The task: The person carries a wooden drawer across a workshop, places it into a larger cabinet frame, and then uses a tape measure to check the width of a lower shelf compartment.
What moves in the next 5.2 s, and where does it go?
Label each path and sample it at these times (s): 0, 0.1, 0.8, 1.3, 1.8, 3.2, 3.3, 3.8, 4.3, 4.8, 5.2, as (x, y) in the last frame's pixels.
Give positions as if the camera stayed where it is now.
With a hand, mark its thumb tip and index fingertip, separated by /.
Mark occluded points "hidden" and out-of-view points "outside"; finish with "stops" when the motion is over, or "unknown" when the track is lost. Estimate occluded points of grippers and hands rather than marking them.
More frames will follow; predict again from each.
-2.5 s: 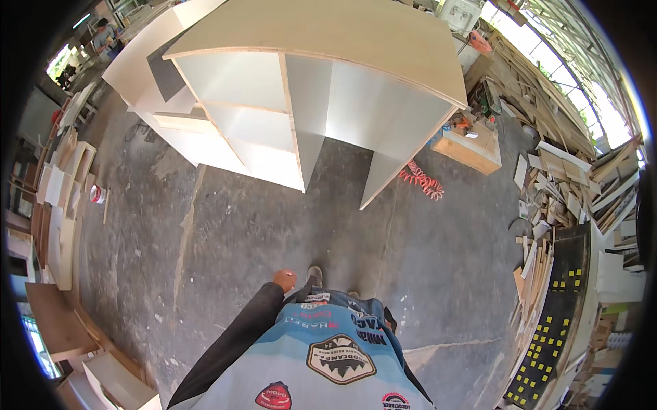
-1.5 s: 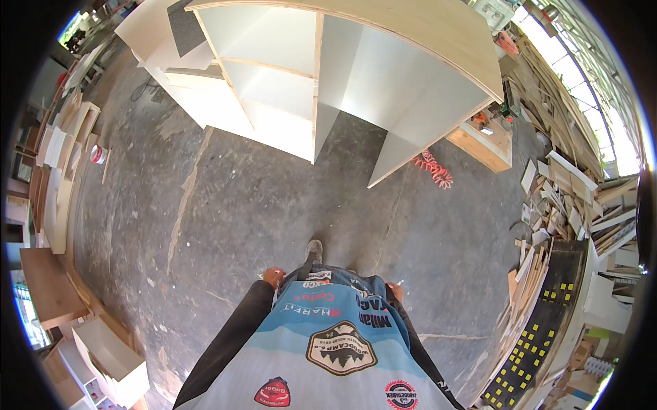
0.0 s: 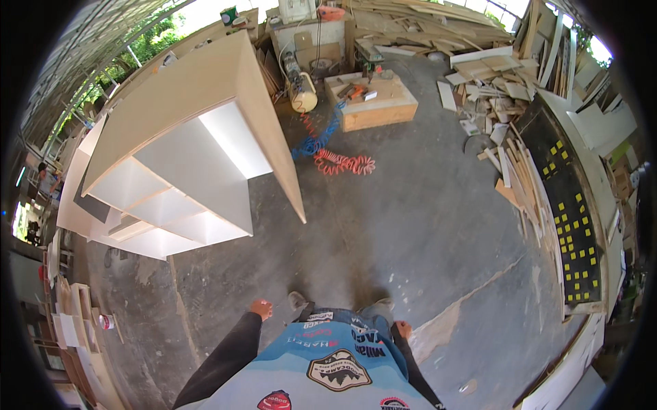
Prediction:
left hand: (272, 303)/(273, 305) (282, 302)/(283, 305) (363, 288)/(360, 288) (506, 241)/(504, 240) (540, 302)/(540, 303) (598, 334)/(596, 334) (602, 327)/(601, 327) (611, 315)/(610, 315) (627, 304)/(627, 303) (623, 296)/(622, 295) (623, 276)/(622, 275)
right hand: (397, 321)/(397, 322) (404, 322)/(404, 323) (442, 331)/(439, 332) (463, 365)/(461, 363) (482, 370)/(475, 371) (572, 363)/(569, 363) (576, 363)/(574, 364) (592, 342)/(590, 342) (591, 350)/(589, 351) (616, 311)/(615, 311) (622, 280)/(620, 279)

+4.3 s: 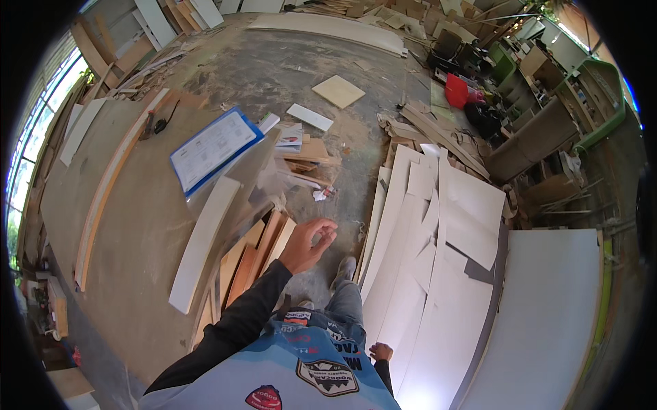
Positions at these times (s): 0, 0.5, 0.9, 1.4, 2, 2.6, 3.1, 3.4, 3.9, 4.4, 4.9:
stack of white panels: (82, 131) (82, 131) (82, 131) (82, 131) (82, 131) (82, 131) (82, 131) (82, 131) (83, 131) (85, 130) (87, 115)
left hand: (333, 235)/(332, 229) (361, 170)/(358, 170) (345, 113)/(342, 115) (300, 53)/(299, 56) (239, 31)/(229, 39) (177, 52)/(174, 56) (135, 67)/(131, 72) (115, 94)/(114, 100) (101, 128)/(103, 134) (99, 128)/(102, 134) (95, 118)/(97, 122)
right hand: (374, 344)/(373, 343) (422, 183)/(419, 185) (372, 112)/(371, 113) (337, 65)/(336, 69) (235, 39)/(227, 47) (175, 67)/(172, 68) (134, 79)/(130, 88) (118, 96)/(118, 100) (93, 114)/(89, 112) (93, 116)/(92, 119) (97, 99)/(100, 100)

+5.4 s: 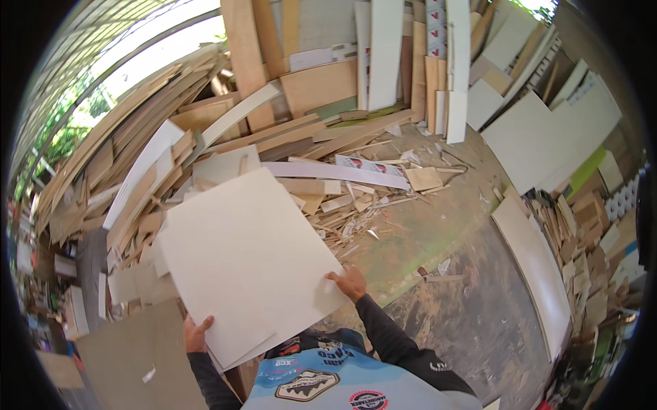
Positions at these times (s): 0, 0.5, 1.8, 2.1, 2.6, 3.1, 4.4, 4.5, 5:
stack of white panels: (251, 264) (356, 212) (460, 125) (449, 108) (421, 82) (397, 80) (382, 81) (382, 81) hidden
left hand: (212, 318)/(205, 306) (304, 233)/(302, 224) (439, 141)/(435, 141) (431, 123)/(430, 126) (406, 141)/(403, 146) (429, 147)/(429, 152) (444, 142)/(444, 145) (448, 147)/(447, 150) (467, 178)/(465, 180)
right hand: (329, 276)/(338, 272) (413, 248)/(416, 252) (461, 140)/(458, 142) (452, 119)/(449, 120) (420, 90)/(418, 91) (386, 83)/(386, 88) (398, 115)/(398, 117) (398, 119)/(399, 120) (421, 149)/(415, 154)

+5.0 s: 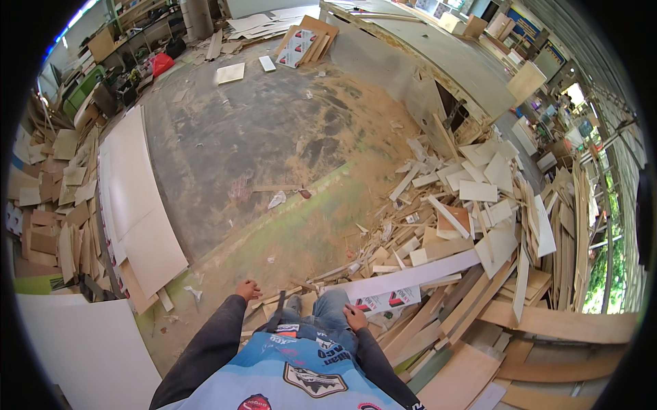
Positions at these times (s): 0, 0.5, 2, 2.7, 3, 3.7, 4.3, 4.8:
claw hammer with red and black handle: hidden hidden (361, 8) (361, 8) (361, 8) (366, 14) (384, 25) (380, 21)
left hand: (255, 283)/(256, 283) (277, 259)/(275, 258) (305, 64)/(306, 67) (337, 20)/(336, 21) (358, 20)/(357, 18) (359, 22)/(358, 21) (359, 18)/(361, 15) (358, 16)/(361, 14)
right hand: (344, 309)/(347, 305) (356, 239)/(356, 240) (371, 92)/(372, 96) (365, 23)/(365, 25) (361, 14)/(364, 14) (363, 19)/(368, 20) (383, 34)/(389, 34) (372, 34)/(376, 35)

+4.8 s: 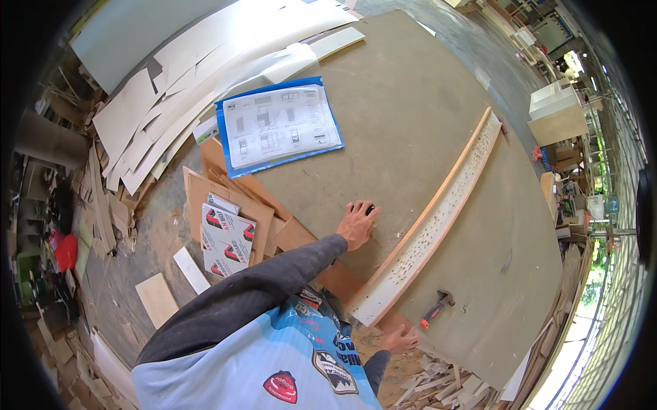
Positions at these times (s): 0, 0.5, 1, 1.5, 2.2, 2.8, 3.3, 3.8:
black tape measure: (366, 210) (237, 227) hidden hidden (187, 359) (124, 298) (118, 213) (131, 133)
left hand: (371, 225)/(379, 209) (245, 224)/(243, 220) (282, 358)/(279, 357) (260, 361)/(258, 361) (187, 348)/(191, 350) (128, 291)/(131, 289) (116, 211)/(119, 211) (140, 128)/(142, 130)
right hand: (406, 328)/(413, 331) (411, 327)/(407, 327) (354, 297)/(354, 297) (312, 306)/(315, 303) (199, 300)/(205, 297) (152, 227)/(159, 228) (161, 197)/(160, 199) (201, 115)/(199, 117)

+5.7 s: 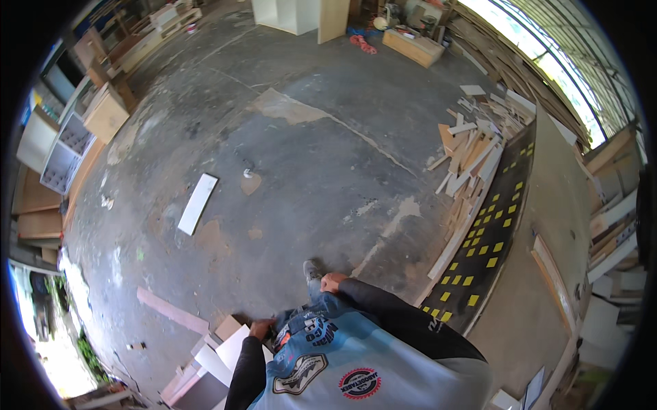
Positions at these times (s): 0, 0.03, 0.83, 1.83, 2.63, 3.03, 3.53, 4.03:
black tape measure: (270, 330) (265, 322) hidden (228, 57) (230, 31) (244, 19) (263, 21) (279, 32)
left hand: (272, 322)/(273, 322) (268, 313)/(268, 315) (220, 168)/(220, 177) (231, 54)/(226, 62) (234, 29)/(230, 33) (246, 18)/(244, 21) (266, 21)/(266, 23) (279, 30)/(279, 32)
right hand: (322, 292)/(322, 289) (320, 290)/(320, 287) (268, 146)/(271, 153) (264, 69)/(265, 72) (256, 20)/(258, 24) (257, 19)/(258, 23) (261, 20)/(267, 19) (276, 33)/(281, 33)

